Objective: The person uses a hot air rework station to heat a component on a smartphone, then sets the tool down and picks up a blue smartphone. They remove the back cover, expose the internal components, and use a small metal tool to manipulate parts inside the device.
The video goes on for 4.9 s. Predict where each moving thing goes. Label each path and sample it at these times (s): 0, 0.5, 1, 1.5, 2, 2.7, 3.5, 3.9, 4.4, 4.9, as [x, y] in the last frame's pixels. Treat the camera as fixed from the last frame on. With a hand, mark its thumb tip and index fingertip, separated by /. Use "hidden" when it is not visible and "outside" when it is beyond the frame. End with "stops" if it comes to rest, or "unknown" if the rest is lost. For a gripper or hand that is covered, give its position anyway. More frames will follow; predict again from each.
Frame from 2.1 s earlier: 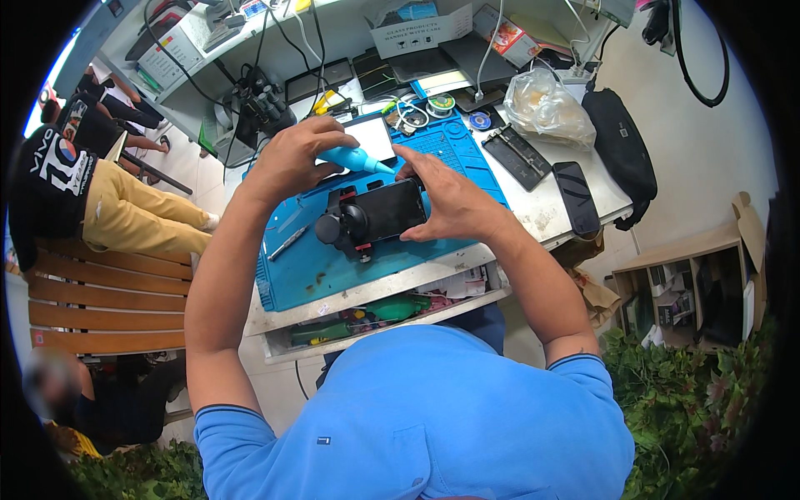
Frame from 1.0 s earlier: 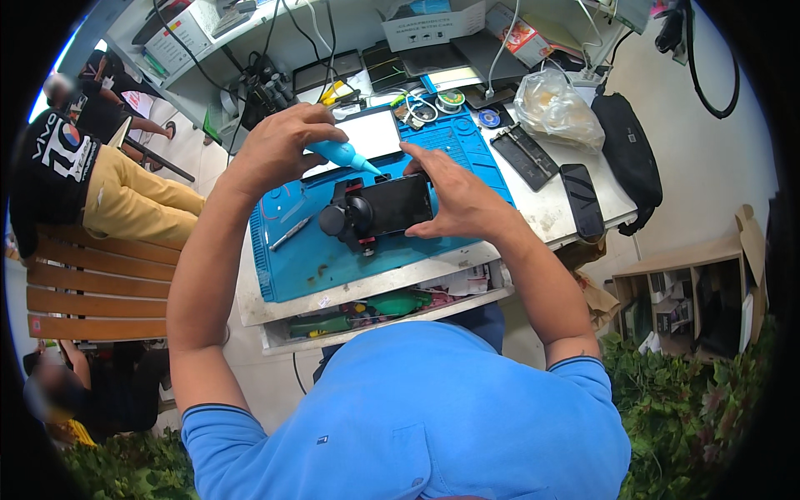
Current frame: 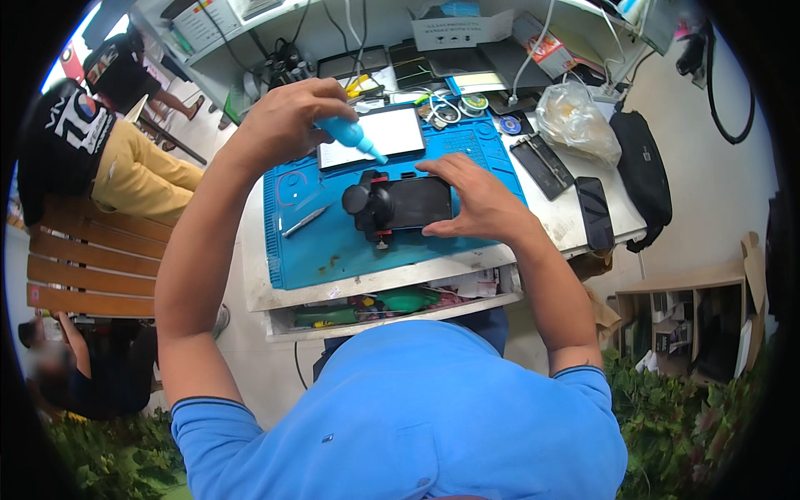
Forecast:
light blue squeeze bottle: [346, 132] [246, 138] stops
blue smartphone: [409, 203] [413, 208] [411, 207] [409, 208] [409, 206] [407, 207] [415, 207] [423, 213] stops
left hand: [329, 134]/[350, 119] [263, 149]/[247, 139] [267, 141]/[244, 134] [251, 151]/[219, 131] [364, 229]/[352, 153] [309, 222]/[300, 178] [396, 258]/[368, 254] [392, 250]/[375, 252] [393, 245]/[375, 249] [388, 240]/[371, 243]
right hand: [432, 230]/[420, 168] [426, 232]/[419, 185] [419, 228]/[415, 184] [419, 228]/[417, 186] [424, 226]/[427, 196] [420, 226]/[420, 189] [418, 233]/[419, 186] [428, 244]/[436, 195] [445, 250]/[448, 197] [444, 249]/[449, 200]

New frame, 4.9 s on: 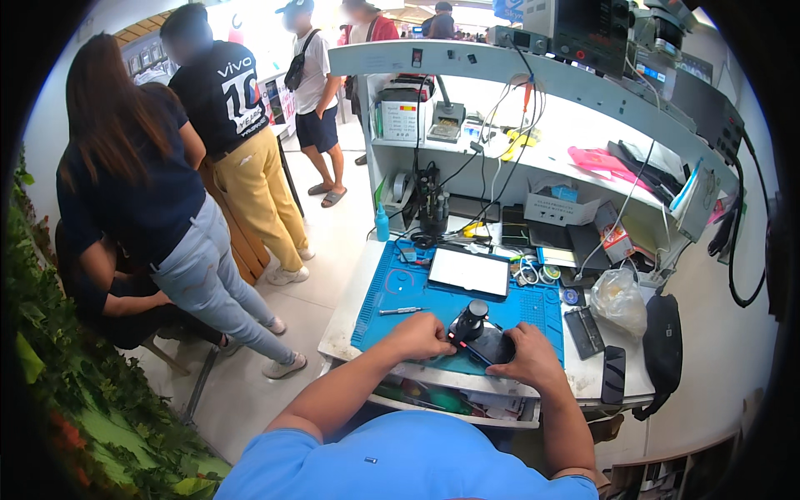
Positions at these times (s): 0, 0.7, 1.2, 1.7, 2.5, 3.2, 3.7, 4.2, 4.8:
black screen-opening clamp with knob: [469, 325] [475, 325] [479, 328] [555, 306] stops
blue smartphone: [489, 344] [520, 367] [565, 384] [573, 400] [455, 337] [462, 299] [471, 304] [475, 299] [456, 294]
left hand: [453, 352]/[438, 350] [457, 362]/[477, 303] [453, 358]/[486, 305] [542, 333]/[548, 277] [438, 350]/[446, 303] [456, 325]/[468, 280] [458, 328]/[473, 286] [465, 325]/[473, 281] [462, 300]/[457, 248]
right hand: [492, 374]/[508, 339] [525, 397]/[538, 359] [564, 418]/[582, 381] [569, 436]/[590, 396] [462, 375]/[469, 332] [459, 329]/[472, 279] [468, 327]/[482, 286] [475, 319]/[483, 277] [467, 317]/[484, 287]

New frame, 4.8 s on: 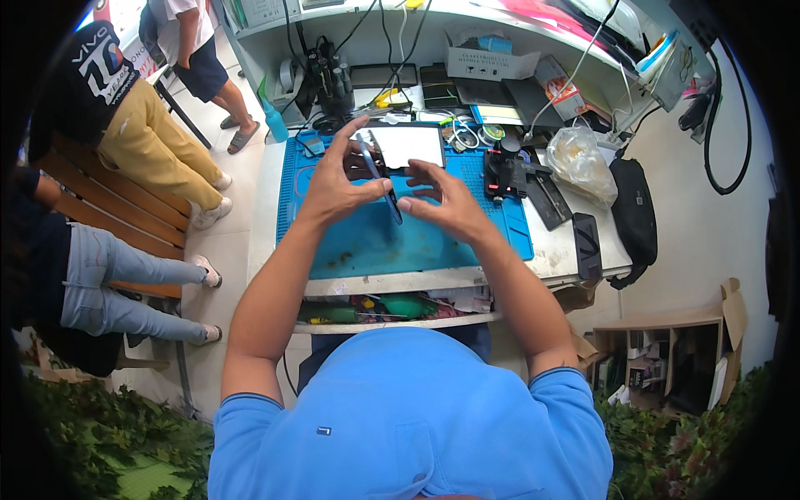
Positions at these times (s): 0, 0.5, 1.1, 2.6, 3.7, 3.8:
blue smartphone: [380, 179] [395, 186] [406, 194] [372, 223] [359, 226] [359, 226]
left hand: [389, 185]/[368, 123] [381, 195]/[355, 167] [391, 231]/[382, 208] [360, 188]/[360, 175] [331, 198]/[337, 180] [330, 199]/[337, 180]
right hand: [401, 204]/[413, 161] [393, 197]/[389, 177] [392, 215]/[391, 193] [365, 261]/[372, 209] [355, 285]/[368, 211] [355, 285]/[369, 211]

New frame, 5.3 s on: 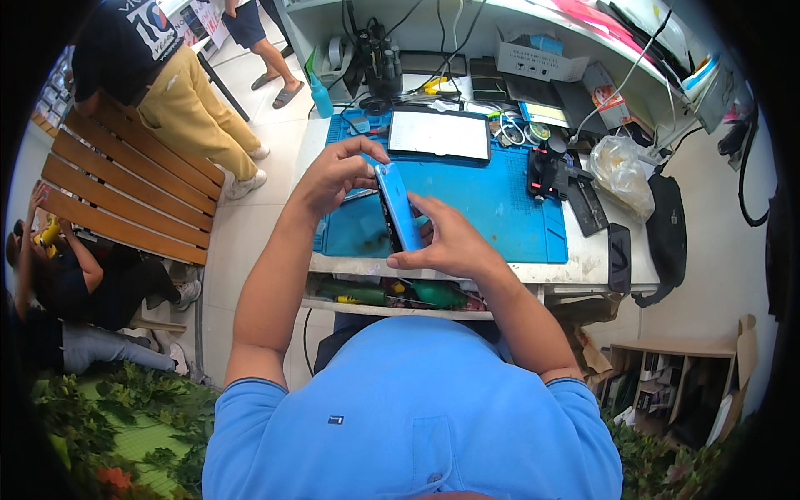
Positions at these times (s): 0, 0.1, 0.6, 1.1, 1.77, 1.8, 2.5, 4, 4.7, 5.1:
blue smartphone: [399, 210] [399, 208] [404, 211] [427, 186] [435, 188] [435, 188] [438, 189] stops
left hand: [367, 171]/[385, 156] [369, 172]/[389, 152] [379, 185]/[394, 152] [423, 246]/[417, 171] [425, 235]/[424, 179] [424, 235]/[424, 179] [435, 214]/[420, 177] [438, 218]/[419, 178] [435, 222]/[418, 178] [438, 226]/[420, 180]
right hand: [392, 265]/[411, 198] [394, 265]/[405, 195] [401, 264]/[407, 182] [417, 227]/[418, 178] [456, 191]/[423, 184] [457, 191]/[424, 185] [471, 184]/[432, 177] stops

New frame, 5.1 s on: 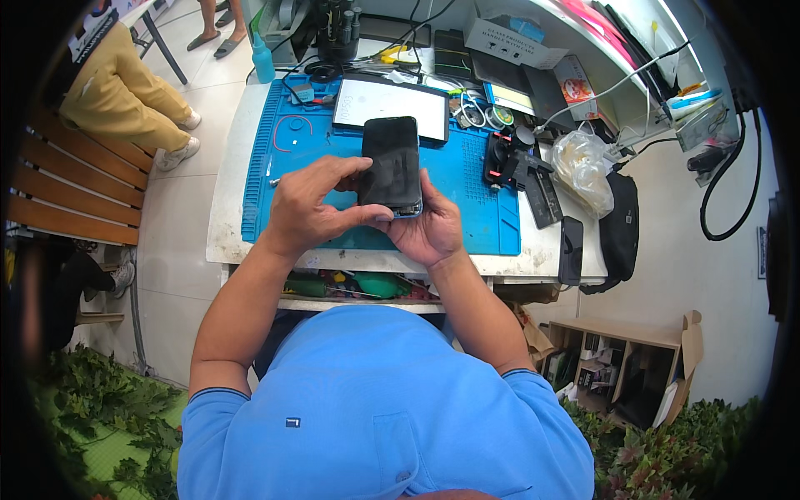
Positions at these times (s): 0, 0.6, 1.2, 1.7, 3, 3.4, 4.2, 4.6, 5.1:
blue smartphone: [391, 166] [393, 162] [375, 173] [371, 179] [354, 185] [347, 191] [339, 204] [339, 205] [353, 192]
left hand: [387, 217]/[369, 163] [379, 226]/[371, 161] [368, 140]/[379, 112] [358, 140]/[368, 119] [316, 141]/[336, 126] [305, 154]/[346, 122] [291, 182]/[329, 138] [302, 166]/[319, 138] [328, 133]/[345, 117]
right hand: [428, 171]/[384, 159] [412, 194]/[382, 161] [366, 228]/[375, 157] [364, 235]/[371, 160] [347, 246]/[353, 167] [345, 249]/[346, 171] [335, 256]/[357, 178] [338, 258]/[356, 179] [344, 253]/[362, 177]

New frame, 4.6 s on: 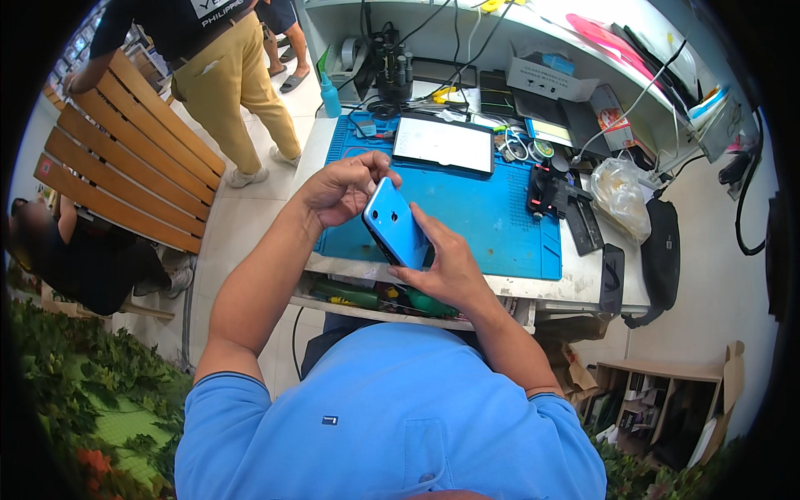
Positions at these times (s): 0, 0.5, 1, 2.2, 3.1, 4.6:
blue smartphone: [396, 225] [409, 214] [426, 209] [449, 221] [442, 218] [438, 221]
left hand: [366, 188]/[381, 166] [388, 162]/[403, 150] [429, 181]/[415, 173] [413, 236]/[430, 193] [401, 200]/[423, 190] [397, 239]/[391, 166]
right hand: [392, 272]/[412, 204] [398, 267]/[418, 203] [435, 228]/[423, 193] [464, 251]/[474, 203] [473, 206]/[475, 201] [478, 214]/[475, 200]

